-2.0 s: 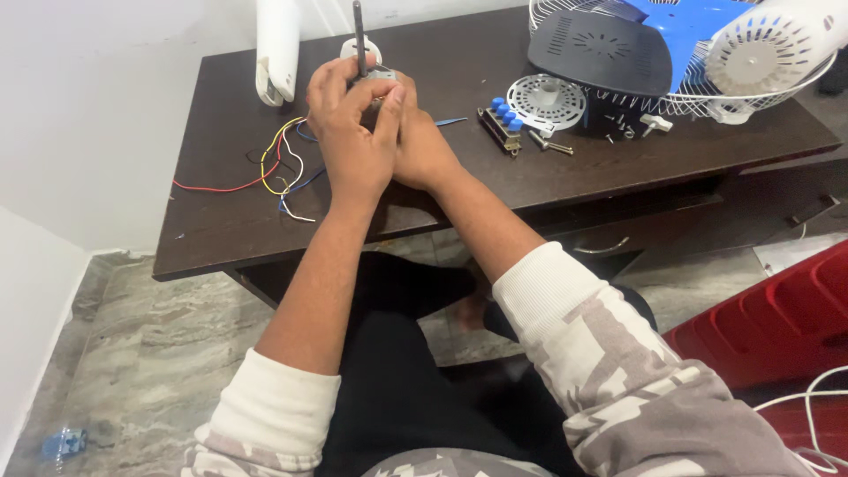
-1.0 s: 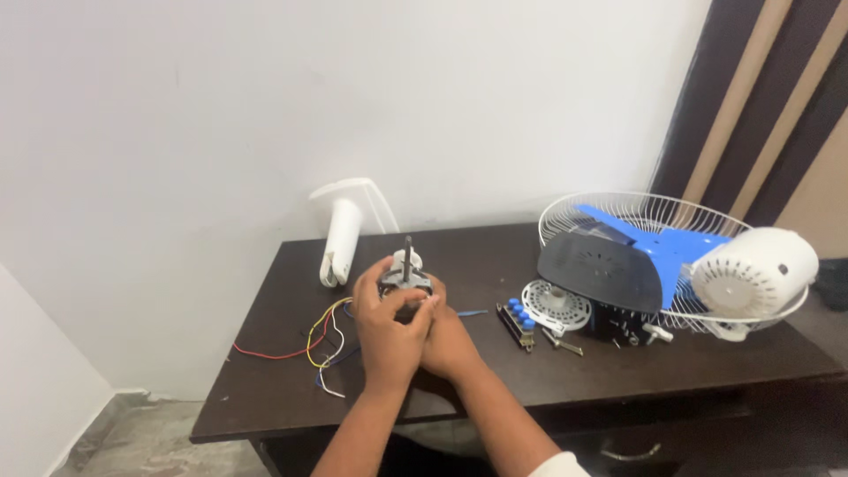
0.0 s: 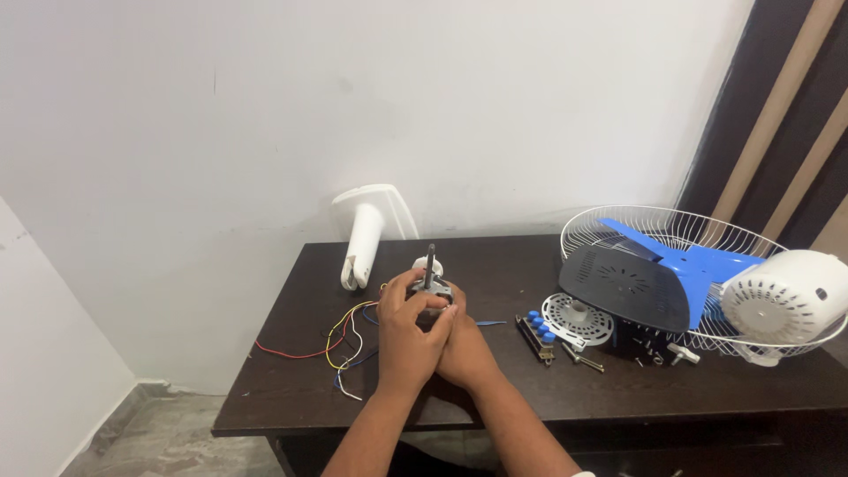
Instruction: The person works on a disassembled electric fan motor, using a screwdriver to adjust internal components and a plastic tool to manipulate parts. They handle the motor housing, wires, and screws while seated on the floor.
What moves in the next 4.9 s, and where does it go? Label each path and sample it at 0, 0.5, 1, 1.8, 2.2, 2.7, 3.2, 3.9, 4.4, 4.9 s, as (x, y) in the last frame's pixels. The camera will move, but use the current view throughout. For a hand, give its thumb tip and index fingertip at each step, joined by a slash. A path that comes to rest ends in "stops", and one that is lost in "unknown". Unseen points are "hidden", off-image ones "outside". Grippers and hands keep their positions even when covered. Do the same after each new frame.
left hand: (452, 312)/(442, 306) (426, 296)/(411, 262) (423, 285)/(419, 266) (424, 288)/(425, 271) (425, 290)/(427, 272) (425, 290)/(428, 272) (429, 292)/(428, 272) (433, 296)/(422, 269) (441, 309)/(433, 273) (446, 338)/(432, 274)
right hand: (417, 324)/(441, 277) (410, 337)/(445, 276) (436, 319)/(453, 264) (461, 300)/(468, 296) (461, 293)/(465, 303) (456, 307)/(461, 309) (462, 302)/(470, 310) (465, 312)/(472, 311) (461, 310)/(460, 308) (462, 317)/(465, 311)

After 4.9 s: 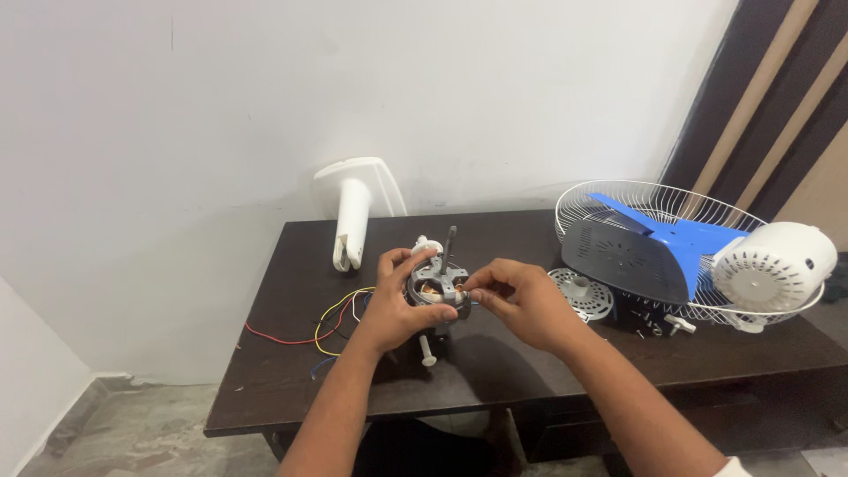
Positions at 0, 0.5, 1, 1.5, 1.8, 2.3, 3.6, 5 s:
left hand: (455, 320)/(435, 254) (460, 328)/(438, 255) (458, 327)/(440, 261) (455, 322)/(437, 257) (455, 320)/(437, 256) (453, 324)/(436, 262) (445, 301)/(426, 271) (441, 296)/(424, 245)
right hand: (472, 298)/(474, 292) (472, 295)/(489, 298) (473, 297)/(490, 300) (471, 291)/(488, 292) (472, 297)/(479, 292) (473, 305)/(488, 304) (465, 289)/(477, 283) (514, 319)/(500, 294)

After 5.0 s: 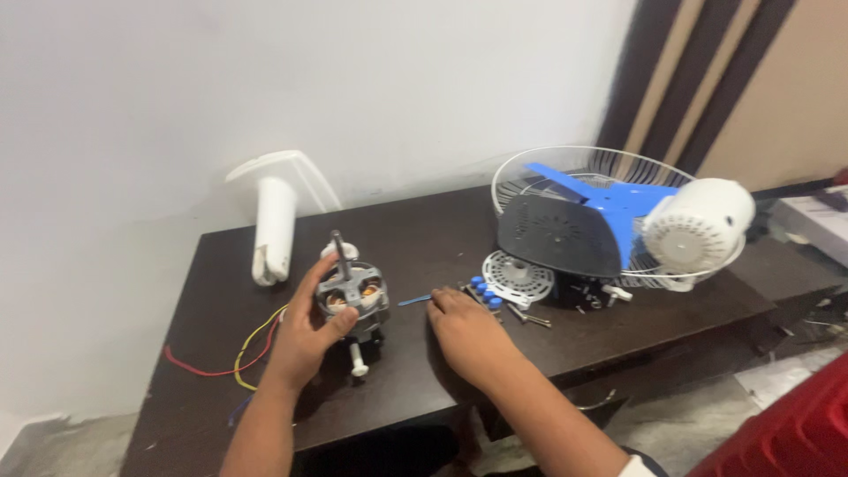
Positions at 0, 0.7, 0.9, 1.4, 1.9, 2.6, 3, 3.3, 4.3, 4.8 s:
metal fan motor with shaft and wires: (354, 299) (359, 298) (357, 308) (362, 286) (369, 289) (417, 330) (426, 354) (415, 343) stops
thin blue screwdriver tool: (417, 299) (452, 356) (464, 367) (440, 334) (413, 296) (486, 432) (468, 405) (452, 379) (457, 372) (464, 372)
left hand: (358, 313)/(338, 257) (364, 326)/(343, 274) (359, 322)/(347, 275) (359, 311)/(357, 264) (362, 310)/(378, 269) (429, 352)/(438, 315) (446, 357)/(450, 331) (438, 341)/(436, 322) (438, 329)/(436, 314) (439, 330)/(439, 316)
right hand: (445, 319)/(429, 295) (491, 414)/(463, 388) (498, 410)/(466, 389) (486, 382)/(483, 371) (438, 301)/(432, 288) (523, 444)/(515, 439) (492, 423)/(493, 402) (473, 388)/(478, 386) (478, 379)/(470, 364) (484, 373)/(474, 368)

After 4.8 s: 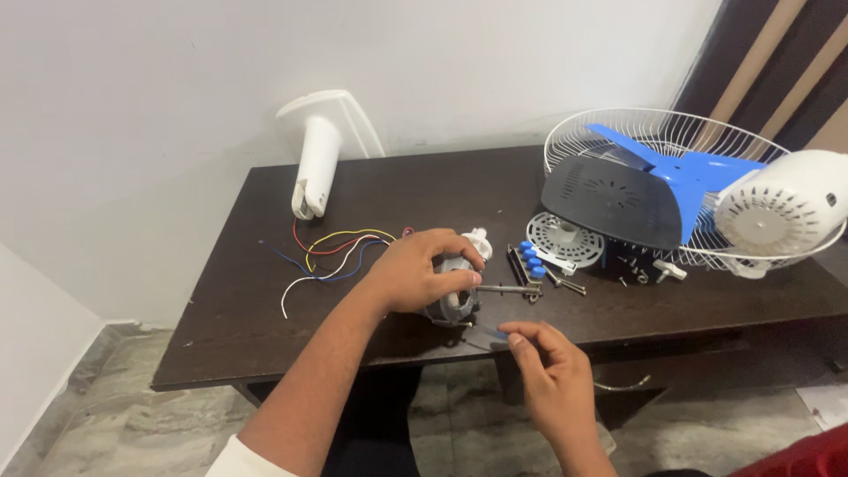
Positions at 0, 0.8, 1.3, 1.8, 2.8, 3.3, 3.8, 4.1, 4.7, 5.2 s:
thin blue screwdriver tool: (493, 333) (492, 332) (492, 327) (487, 329) (494, 327) (485, 323) (512, 315) (503, 316) stops
left hand: (472, 283)/(474, 269) (476, 282)/(476, 266) (477, 282)/(477, 267) (477, 283)/(477, 268) (480, 280)/(479, 264) (481, 278)/(480, 263) (481, 273)/(478, 260) (482, 269)/(477, 257) (493, 279)/(485, 258) (485, 268)/(479, 258)
right hand: (514, 337)/(504, 331) (511, 336)/(501, 331) (517, 334)/(505, 326) (513, 335)/(503, 328) (504, 326)/(502, 313) (491, 323)/(494, 318) (492, 309)/(500, 295) (492, 316)/(491, 315) (486, 303)/(483, 320) (515, 320)/(512, 312)

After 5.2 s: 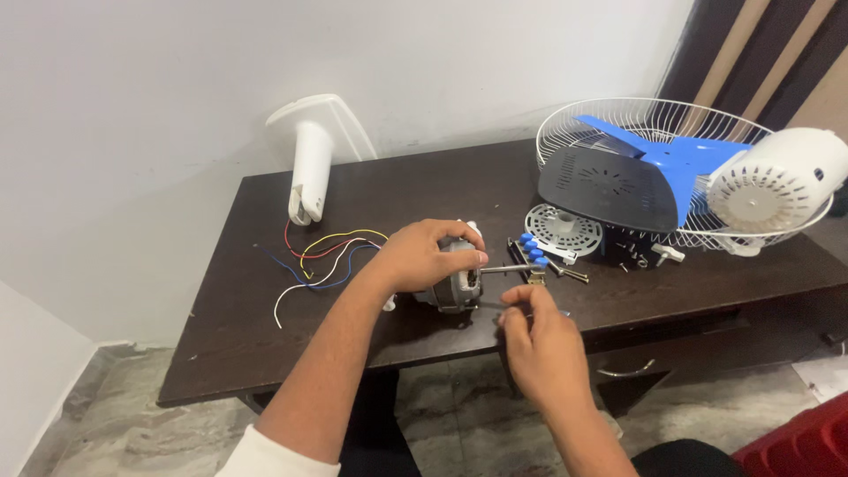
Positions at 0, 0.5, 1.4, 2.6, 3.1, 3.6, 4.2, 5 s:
thin blue screwdriver tool: (501, 309) (487, 292) hidden hidden hidden hidden (485, 291) (487, 289)
right hand: (516, 312)/(513, 304) (499, 300)/(502, 296) (472, 296)/(480, 298) (472, 304)/(478, 301) (475, 308)/(481, 304) (476, 311)/(482, 307) (472, 302)/(480, 306) (469, 304)/(478, 312)

